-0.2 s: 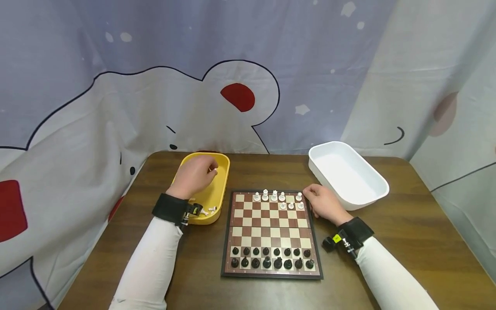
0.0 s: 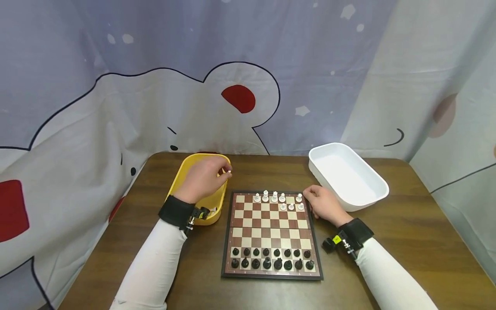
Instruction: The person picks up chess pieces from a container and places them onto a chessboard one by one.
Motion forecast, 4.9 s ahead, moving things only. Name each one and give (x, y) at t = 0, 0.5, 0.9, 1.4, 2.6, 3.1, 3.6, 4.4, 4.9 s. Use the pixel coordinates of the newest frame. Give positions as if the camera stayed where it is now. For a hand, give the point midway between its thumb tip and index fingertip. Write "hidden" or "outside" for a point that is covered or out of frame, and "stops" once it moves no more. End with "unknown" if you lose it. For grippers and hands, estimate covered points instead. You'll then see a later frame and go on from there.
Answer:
white chess pawn: (229, 172) (254, 183) (266, 192) (274, 200) (274, 207) stops
left hand: (229, 173) (253, 184) (264, 192) (271, 199) (273, 205) (273, 204) (273, 204) (261, 192) (238, 179)

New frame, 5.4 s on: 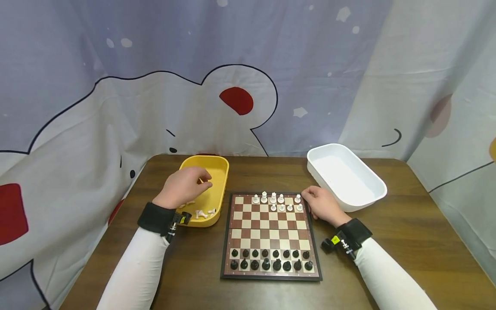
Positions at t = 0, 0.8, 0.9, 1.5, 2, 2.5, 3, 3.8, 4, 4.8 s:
left hand: (210, 181) (192, 200) (191, 201) (191, 197) (197, 179) (197, 175) (191, 198) (188, 198) (189, 198) (198, 186)

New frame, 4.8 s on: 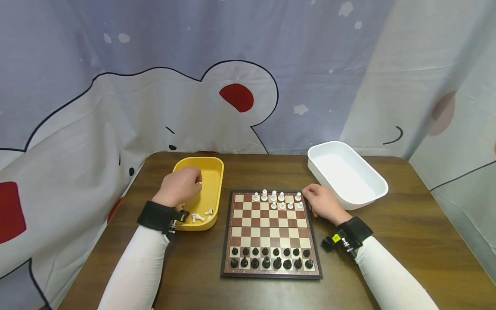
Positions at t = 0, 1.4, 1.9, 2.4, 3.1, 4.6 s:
white chess pawn: (200, 183) (247, 188) (259, 198) (263, 204) stops
left hand: (197, 184) (245, 189) (257, 196) (261, 200) (263, 201) (254, 195)

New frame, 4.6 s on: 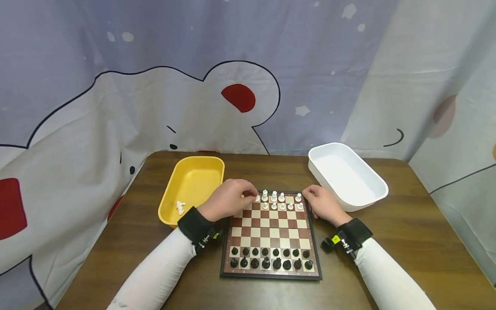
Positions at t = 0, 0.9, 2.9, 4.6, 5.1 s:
left hand: (253, 195) (210, 178) unknown

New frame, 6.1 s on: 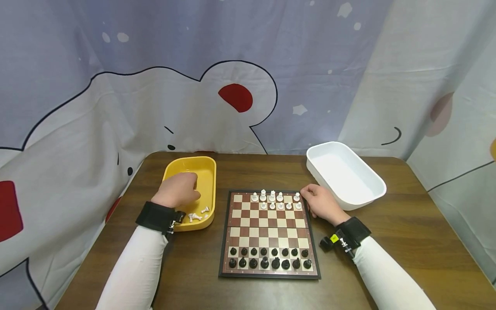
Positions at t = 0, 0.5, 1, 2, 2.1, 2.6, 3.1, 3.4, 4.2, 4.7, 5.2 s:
white chess pawn: hidden (211, 177) (228, 184) (252, 197) (252, 198) (255, 204) stops
left hand: (195, 191) (209, 179) (225, 184) (249, 195) (249, 196) (252, 201) (253, 201) (250, 199) (215, 178) (207, 189) (208, 201)

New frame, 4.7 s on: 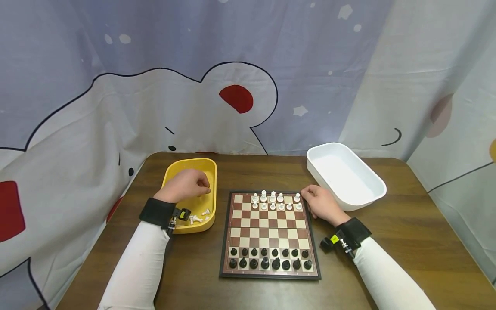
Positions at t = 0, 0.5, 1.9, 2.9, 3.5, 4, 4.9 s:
white chess pawn: (206, 212) (206, 212) (207, 209) (210, 193) (215, 175) (227, 177) (242, 192)
left hand: (208, 189) (209, 201) (206, 208) (208, 195) (214, 178) (227, 176) (240, 191)

